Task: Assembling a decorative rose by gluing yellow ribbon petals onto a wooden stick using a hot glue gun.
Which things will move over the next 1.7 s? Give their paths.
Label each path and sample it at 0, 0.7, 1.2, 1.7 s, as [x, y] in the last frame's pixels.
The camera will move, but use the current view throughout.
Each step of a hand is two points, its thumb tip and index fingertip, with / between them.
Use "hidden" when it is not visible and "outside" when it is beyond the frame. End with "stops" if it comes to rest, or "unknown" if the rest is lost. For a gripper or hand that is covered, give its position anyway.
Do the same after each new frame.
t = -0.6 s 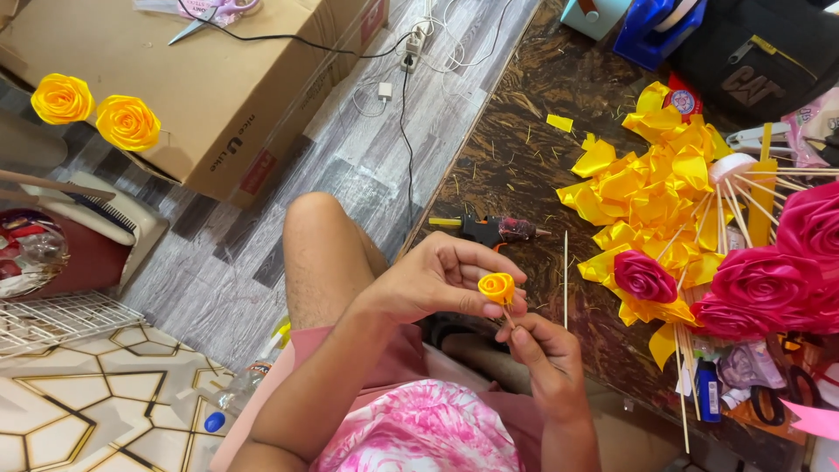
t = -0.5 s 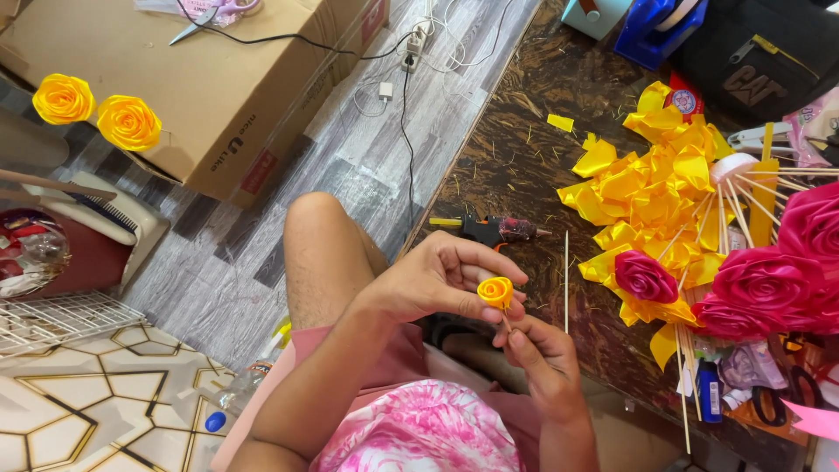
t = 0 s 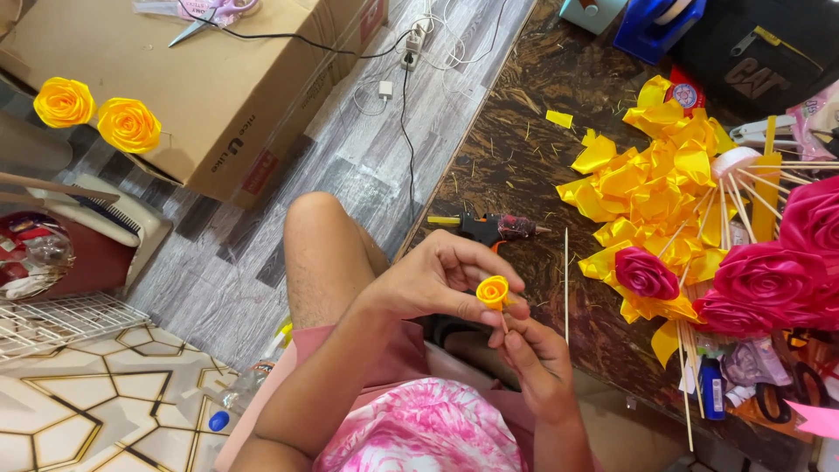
small yellow ribbon rose on a wooden stick: [493, 294] [520, 345] [556, 375] [540, 352]
left hand: [494, 324]/[521, 291] [517, 356]/[524, 342] [551, 386]/[568, 362] [539, 372]/[554, 357]
right hand: [513, 336]/[492, 335] [508, 358]/[502, 343] [509, 377]/[504, 361] [523, 358]/[517, 337]

